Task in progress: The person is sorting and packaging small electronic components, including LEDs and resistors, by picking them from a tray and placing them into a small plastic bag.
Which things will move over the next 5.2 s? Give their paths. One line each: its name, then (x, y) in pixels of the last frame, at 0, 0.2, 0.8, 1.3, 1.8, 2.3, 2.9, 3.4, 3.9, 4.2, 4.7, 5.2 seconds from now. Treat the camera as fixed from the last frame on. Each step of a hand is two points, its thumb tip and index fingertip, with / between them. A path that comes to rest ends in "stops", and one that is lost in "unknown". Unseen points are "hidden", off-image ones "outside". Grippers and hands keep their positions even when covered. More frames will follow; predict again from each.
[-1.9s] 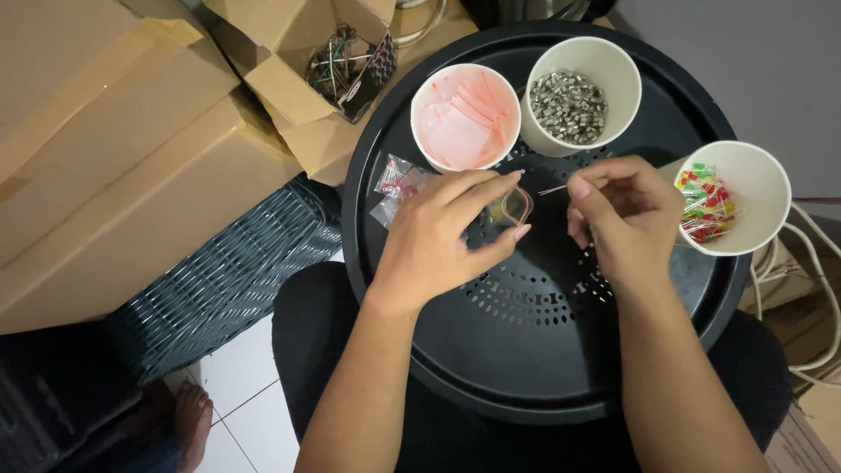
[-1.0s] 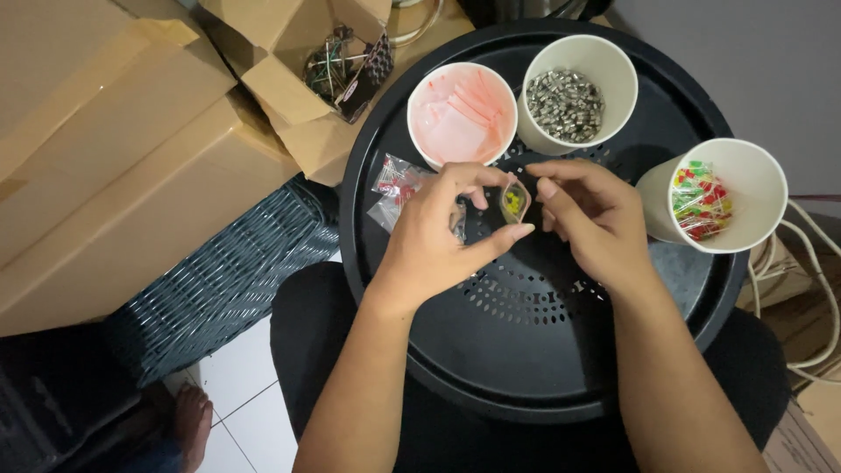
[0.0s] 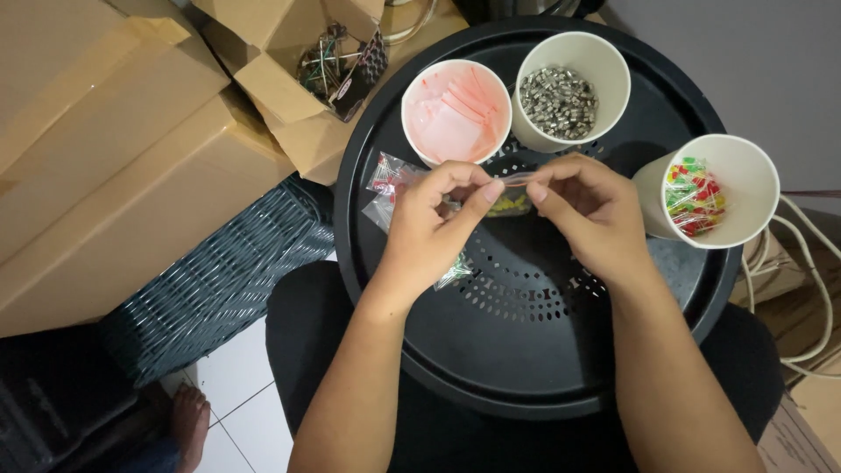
small zip bag of yellow LEDs: (513, 198) (516, 199) (517, 200) (518, 203) (518, 200) (514, 202) (513, 197) (515, 201) (499, 205) (494, 208) (462, 229) (432, 238)
left hand: (498, 186)/(494, 184) (502, 186)/(497, 184) (502, 194)/(500, 192) (515, 199)/(519, 192) (508, 194)/(512, 187) (506, 193)/(508, 191) (501, 191)/(501, 189) (516, 196)/(506, 188) (510, 202)/(493, 181) (497, 215)/(484, 194) (464, 227)/(459, 225) (428, 233)/(417, 213)
right hand: (531, 186)/(531, 177) (534, 182)/(534, 176) (535, 181)/(535, 179) (518, 193)/(519, 185) (527, 185)/(527, 186) (522, 196)/(518, 191) (522, 190)/(532, 174) (532, 186)/(533, 181) (510, 202)/(507, 193) (507, 209)/(503, 201) (477, 235)/(475, 220) (459, 244)/(466, 229)

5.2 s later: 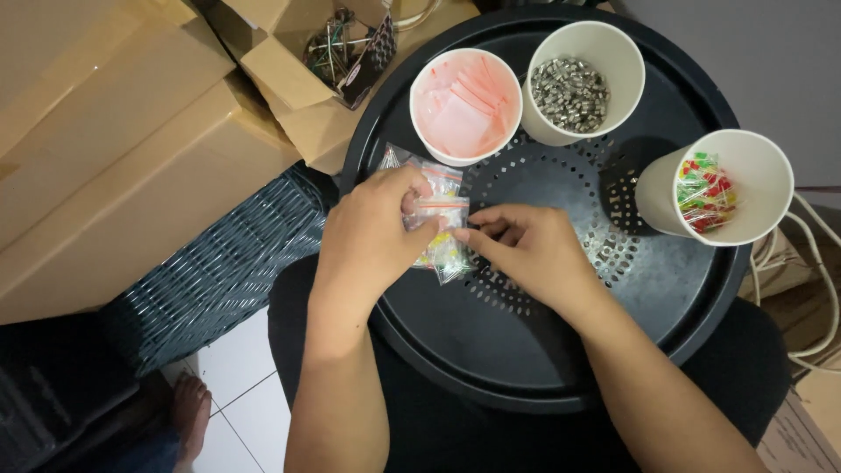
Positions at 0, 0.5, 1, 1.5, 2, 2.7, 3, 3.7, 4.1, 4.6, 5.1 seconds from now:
small zip bag of yellow LEDs: (440, 229) (426, 228) (427, 229) (413, 223) (392, 216) (402, 214) stops
small zip bag of green LEDs: (451, 264) (451, 264) (451, 264) (421, 263) (404, 258) (389, 249) stops
small zip bag of red LEDs: (406, 163) (425, 175) (403, 180) (401, 174) (394, 171) (410, 166) stops
left hand: (435, 224)/(424, 203) (427, 187)/(424, 179) (410, 213)/(381, 195) (397, 215)/(374, 198) (377, 210)/(358, 187) (509, 214)/(501, 214) (491, 207)/(474, 212) (540, 209)/(522, 218) (536, 210)/(524, 215) stops
right hand: (466, 236)/(473, 221) (451, 251)/(445, 227) (457, 241)/(462, 216) (435, 234)/(443, 197) (415, 226)/(418, 190) (525, 219)/(517, 209) (553, 220)/(546, 211) (710, 191)/(720, 167) (688, 207)/(685, 183) (688, 200)/(688, 184) (694, 193)/(687, 191)

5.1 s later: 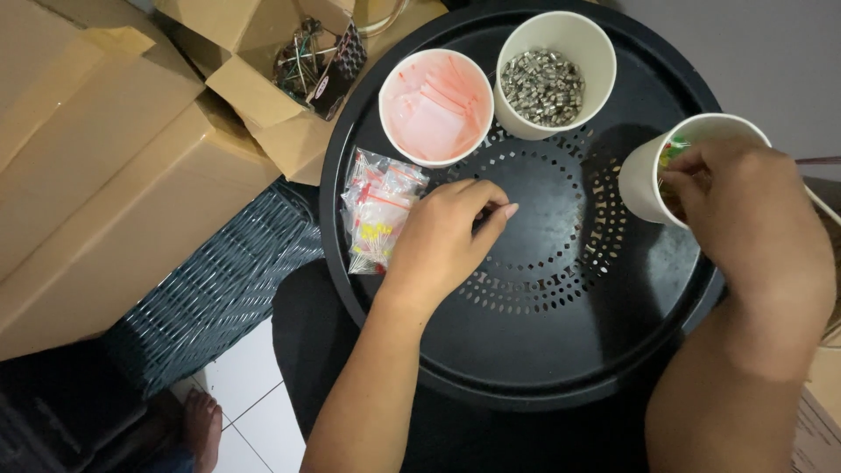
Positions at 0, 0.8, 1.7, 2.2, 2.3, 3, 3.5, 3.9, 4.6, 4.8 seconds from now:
bunch of colored LEDs: (675, 158) (716, 151) (530, 209) (516, 211) (516, 211) (529, 215) stops
left hand: (508, 208)/(498, 214) (508, 208)/(499, 212) (486, 189)/(484, 193) (488, 215)/(493, 186) (487, 215)/(494, 185) (495, 203)/(497, 193) (492, 197)/(489, 200) (479, 201)/(494, 199) (469, 247)/(481, 197) (467, 246)/(477, 198)
right hand: (678, 178)/(671, 176) (728, 154)/(737, 153) (540, 209)/(541, 214) (524, 211)/(520, 211) (525, 210)/(520, 210) (548, 187)/(536, 183) (549, 177)/(544, 173) (549, 173)/(545, 170) stops

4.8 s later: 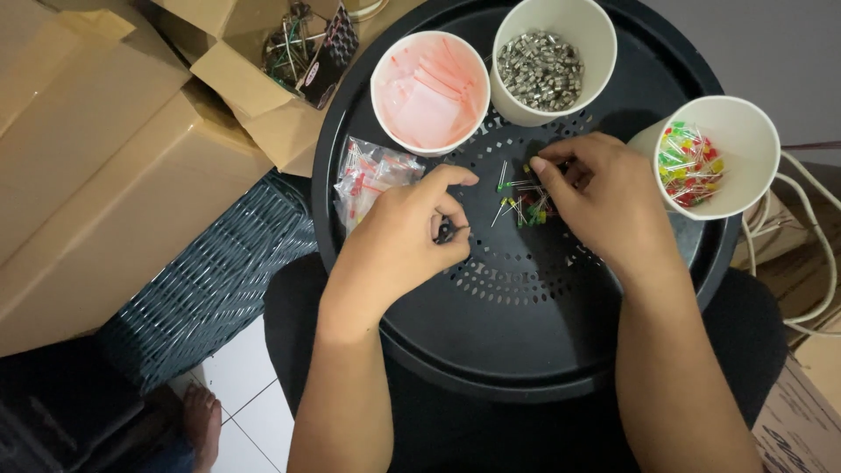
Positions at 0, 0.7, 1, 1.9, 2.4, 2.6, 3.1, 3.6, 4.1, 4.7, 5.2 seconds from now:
green LED: (502, 179) (502, 179) (502, 179) (503, 182) (473, 192) (471, 236) stops
green LED: hidden hidden hidden hidden (519, 170) (521, 167) (522, 166) (517, 166) (511, 165) (475, 192) (470, 211)
left hand: (462, 238)/(471, 188) (458, 231)/(477, 187) (467, 237)/(480, 198) (490, 190)/(490, 195) (457, 199)/(475, 184) (463, 217)/(475, 210) (452, 229)/(456, 231) (448, 226)/(456, 221) (472, 199)/(477, 189) (465, 196)/(470, 185) (431, 210)/(442, 220)
right hand: (541, 159)/(543, 153) (538, 160)/(542, 155) (542, 163)/(544, 156) (519, 188)/(517, 184) (529, 174)/(532, 172) (530, 171)/(532, 170) (533, 170)/(533, 169) (526, 169)/(523, 165) (519, 170)/(519, 150) (542, 163)/(542, 152) (520, 199)/(513, 189)

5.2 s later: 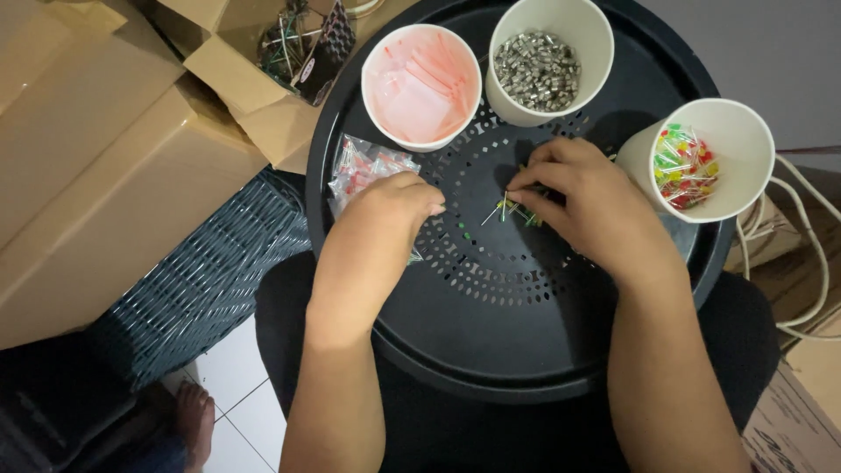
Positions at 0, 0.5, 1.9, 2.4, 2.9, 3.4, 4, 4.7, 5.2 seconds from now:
green LED: (465, 210) (460, 226) stops
green LED: hidden (502, 194) (497, 201) (456, 216) stops
green LED: hidden hidden hidden hidden hidden hidden (523, 218) (502, 187) (502, 186)
left hand: (425, 209)/(437, 218) (443, 218)/(444, 224) (493, 205)/(489, 201) (438, 195)/(457, 188) (447, 201)/(460, 193) (449, 200)/(464, 190) (465, 202)/(473, 193) (490, 187)/(489, 185) (495, 190)/(494, 194)
right hand: (515, 198)/(509, 188) (511, 202)/(499, 192) (512, 200)/(506, 197) (535, 153)/(515, 143) (525, 157)/(516, 154) (529, 161)/(519, 158) (534, 223)/(530, 219) (505, 207)/(499, 184) (510, 200)/(508, 167)

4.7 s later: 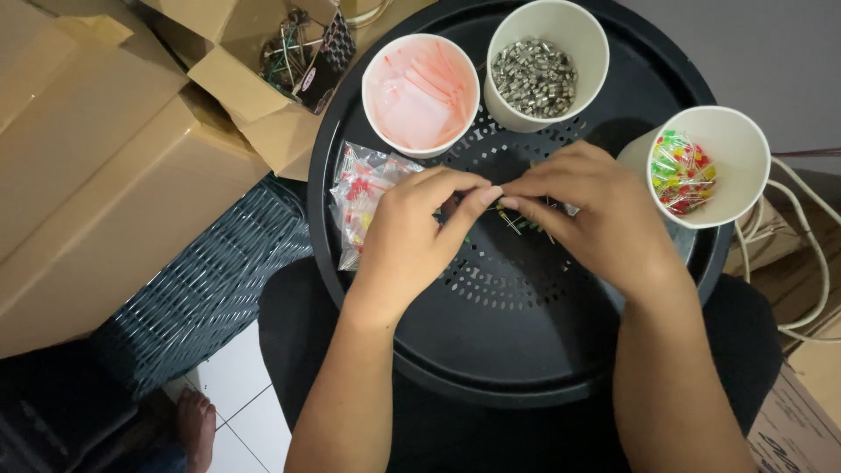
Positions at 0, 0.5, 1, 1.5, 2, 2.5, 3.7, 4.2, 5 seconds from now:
green LED: (502, 193) (502, 192) (456, 211) stops
green LED: hidden hidden hidden hidden (519, 197) hidden (456, 201) stops
left hand: (491, 193)/(489, 191) (496, 196)/(494, 200) (433, 198)/(429, 209) (439, 212)/(449, 210) (457, 200)/(469, 184) (504, 211)/(488, 177) (438, 193)/(433, 207) (441, 196)/(433, 209) (431, 211)/(456, 188)
right hand: (506, 212)/(499, 190) (510, 206)/(508, 173) (530, 169)/(530, 143) (546, 158)/(533, 142) (525, 199)/(526, 197) (526, 173)/(504, 139) (531, 152)/(529, 152) (529, 153)/(528, 151) (537, 227)/(532, 229)

